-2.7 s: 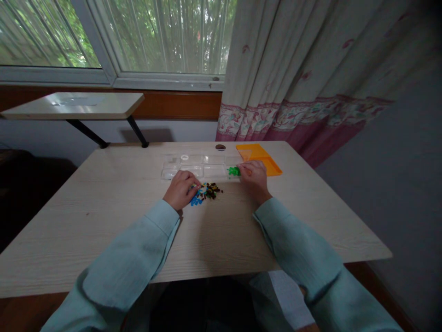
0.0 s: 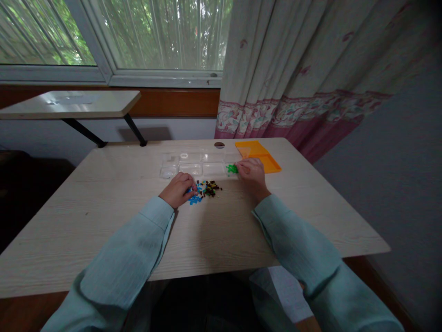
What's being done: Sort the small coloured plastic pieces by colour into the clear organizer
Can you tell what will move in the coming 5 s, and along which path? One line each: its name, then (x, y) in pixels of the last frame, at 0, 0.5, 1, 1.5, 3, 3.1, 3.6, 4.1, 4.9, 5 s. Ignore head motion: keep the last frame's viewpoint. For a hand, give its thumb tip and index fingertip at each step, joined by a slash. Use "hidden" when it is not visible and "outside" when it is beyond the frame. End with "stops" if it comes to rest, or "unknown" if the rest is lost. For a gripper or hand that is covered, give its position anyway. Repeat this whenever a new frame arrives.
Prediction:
small green plastic piece: hidden hidden (193, 186) (194, 180) (227, 168) (235, 166) hidden hidden hidden hidden
left hand: (197, 193)/(196, 191) (197, 192)/(196, 192) (195, 186)/(193, 187) (195, 181)/(193, 182) (195, 182)/(198, 177) (193, 181)/(197, 176) (193, 180)/(196, 177) (206, 197)/(206, 190) (207, 197)/(208, 193) (208, 196)/(208, 193)
right hand: (237, 164)/(235, 166) (237, 164)/(235, 166) (237, 164)/(235, 166) (234, 166)/(233, 167) (229, 169)/(227, 169) (235, 166)/(235, 166) (241, 164)/(239, 165) (237, 165)/(235, 166) stops

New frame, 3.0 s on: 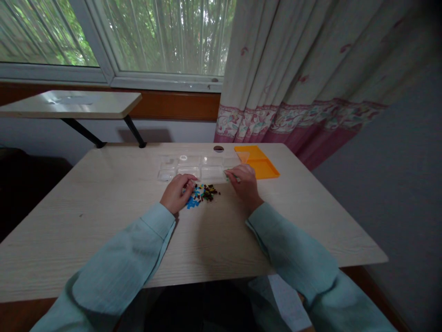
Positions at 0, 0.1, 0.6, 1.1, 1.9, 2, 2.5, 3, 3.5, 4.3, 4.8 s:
small green plastic piece: hidden hidden hidden hidden hidden hidden hidden hidden hidden (202, 187) (238, 170)
left hand: (193, 186)/(196, 180) (191, 184)/(195, 180) (191, 184)/(194, 181) (204, 202)/(204, 194) (205, 201)/(206, 197) (205, 200)/(206, 197) (205, 199)/(205, 197) (207, 199)/(206, 197) (207, 194)/(204, 194) (200, 185)/(201, 193) (193, 181)/(192, 188)
right hand: (227, 173)/(225, 174) (234, 170)/(233, 170) (239, 169)/(237, 170) (235, 170)/(234, 170) (233, 170)/(231, 171) (233, 170)/(231, 171) (233, 170)/(231, 171) (232, 170)/(231, 171) (232, 170)/(230, 171) (205, 190)/(203, 189) (240, 169)/(239, 169)

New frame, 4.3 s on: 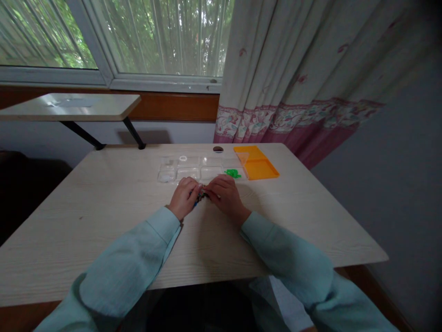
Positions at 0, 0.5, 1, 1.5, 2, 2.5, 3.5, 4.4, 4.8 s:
small green plastic piece: (202, 188) (238, 170) hidden hidden hidden hidden hidden hidden hidden
small green plastic piece: hidden hidden hidden hidden hidden hidden (201, 186) (211, 183) (237, 170)
left hand: (200, 186)/(201, 194) (194, 182)/(193, 188) (194, 183)/(194, 188) (199, 195)/(203, 192) (203, 198)/(202, 193) (198, 197)/(202, 194) (200, 187)/(199, 189) (198, 185)/(199, 192) (195, 183)/(195, 190)
right hand: (205, 191)/(204, 190) (240, 169)/(239, 169) (241, 168)/(239, 168) (230, 172)/(228, 172) (230, 172)/(227, 173) (230, 172)/(228, 173) (217, 181)/(215, 181) (214, 184)/(212, 184) (240, 169)/(239, 169)

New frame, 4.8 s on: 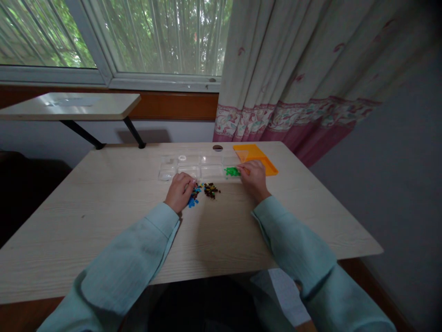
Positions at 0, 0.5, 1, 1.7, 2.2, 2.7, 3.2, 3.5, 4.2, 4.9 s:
small green plastic piece: hidden hidden hidden hidden hidden hidden (199, 184) (203, 183) (202, 186) (237, 169)
left hand: (195, 181)/(196, 187) (195, 181)/(195, 187) (200, 190)/(197, 187) (191, 191)/(195, 190) (195, 191)/(194, 190) (196, 191)/(195, 191) (196, 183)/(196, 185) (198, 183)/(198, 187) (201, 183)/(201, 188) (197, 181)/(202, 183)
right hand: (239, 166)/(238, 167) (240, 167)/(238, 167) (239, 167)/(237, 167) (238, 166)/(236, 167) (238, 167)/(235, 167) (237, 167)/(235, 168) (225, 174)/(223, 173) (207, 189)/(204, 184) (205, 189)/(204, 188) (239, 167)/(238, 168)

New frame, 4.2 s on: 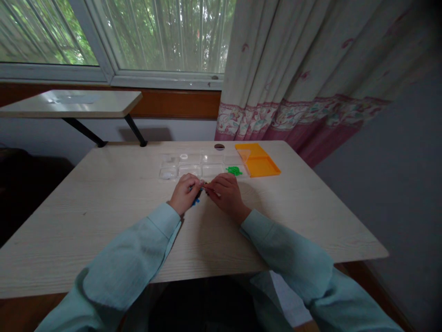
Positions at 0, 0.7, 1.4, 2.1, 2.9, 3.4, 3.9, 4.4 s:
small green plastic piece: (203, 185) (239, 168) hidden hidden hidden hidden hidden hidden
left hand: (203, 182)/(203, 188) (199, 181)/(203, 182) (207, 193)/(206, 188) (210, 193)/(216, 192) (212, 196)/(210, 193) (205, 183)/(202, 186) (204, 181)/(202, 181) (205, 183)/(201, 177)
right hand: (206, 189)/(205, 188) (241, 167)/(240, 167) (240, 166)/(238, 166) (236, 168)/(234, 167) (234, 169)/(233, 169) (229, 171)/(227, 171) (209, 187)/(205, 179) (209, 187)/(206, 182)

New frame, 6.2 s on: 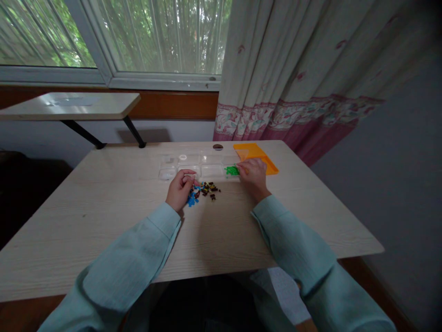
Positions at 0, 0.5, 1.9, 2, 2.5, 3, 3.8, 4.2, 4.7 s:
left hand: (196, 178)/(194, 174) (195, 177)/(195, 174) (204, 195)/(203, 190) (204, 195)/(203, 190) (204, 193)/(203, 189) (201, 193)/(204, 189) (205, 189)/(204, 189) (198, 181)/(198, 183) (201, 182)/(201, 185)
right hand: (238, 166)/(237, 167) (239, 166)/(238, 166) (230, 170)/(228, 169) (230, 169)/(228, 169) (230, 170)/(228, 170) (229, 170)/(227, 170) (228, 170)/(226, 171) (209, 185)/(207, 181) (206, 186)/(205, 186)

